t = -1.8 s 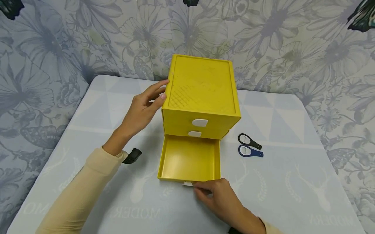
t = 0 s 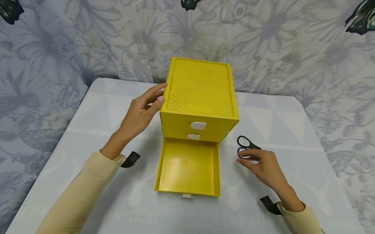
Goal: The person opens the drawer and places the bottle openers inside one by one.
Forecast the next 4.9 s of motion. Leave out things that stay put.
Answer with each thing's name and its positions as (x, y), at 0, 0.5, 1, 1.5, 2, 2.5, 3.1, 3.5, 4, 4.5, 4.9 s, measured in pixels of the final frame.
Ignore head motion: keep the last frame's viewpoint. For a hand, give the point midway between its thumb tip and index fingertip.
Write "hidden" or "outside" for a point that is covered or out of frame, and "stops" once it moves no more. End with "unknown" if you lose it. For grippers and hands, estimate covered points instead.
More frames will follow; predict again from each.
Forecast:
blue bottle opener: (247, 154) (247, 154) (247, 154) (249, 154) (248, 155) (247, 154) (246, 152) (240, 152) (226, 155) (198, 163) (188, 165)
right hand: (239, 160) (251, 153) (251, 156) (249, 158) (249, 162) (249, 160) (248, 159) (243, 160) (229, 162) (203, 170) (192, 172)

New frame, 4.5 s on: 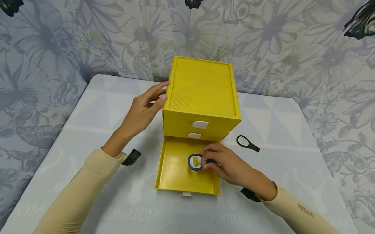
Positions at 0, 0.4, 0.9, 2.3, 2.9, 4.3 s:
blue bottle opener: (201, 162) (191, 164) (182, 162) (175, 164) stops
right hand: (204, 169) (193, 170) (184, 169) (181, 167) (200, 164) (250, 141)

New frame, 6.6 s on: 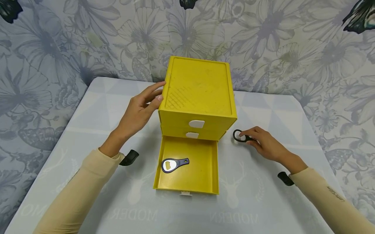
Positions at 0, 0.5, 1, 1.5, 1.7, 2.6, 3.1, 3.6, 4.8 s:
black bottle opener: (244, 136) (241, 137) (235, 143) (223, 148) (219, 151) (195, 167) stops
right hand: (245, 140) (243, 142) (237, 148) (226, 153) (221, 156) (196, 171) (194, 173) (191, 170) (195, 206)

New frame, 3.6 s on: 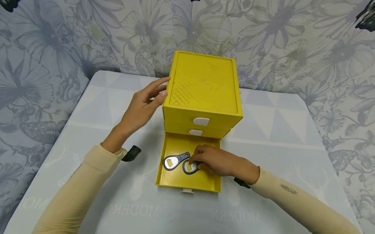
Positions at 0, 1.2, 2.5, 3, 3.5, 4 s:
yellow plastic drawer with white tab: (190, 162) (190, 162) (191, 163) (192, 158) (192, 149) (193, 142)
right hand: (194, 168) (199, 206) (190, 198) (192, 190) (193, 170) (196, 155)

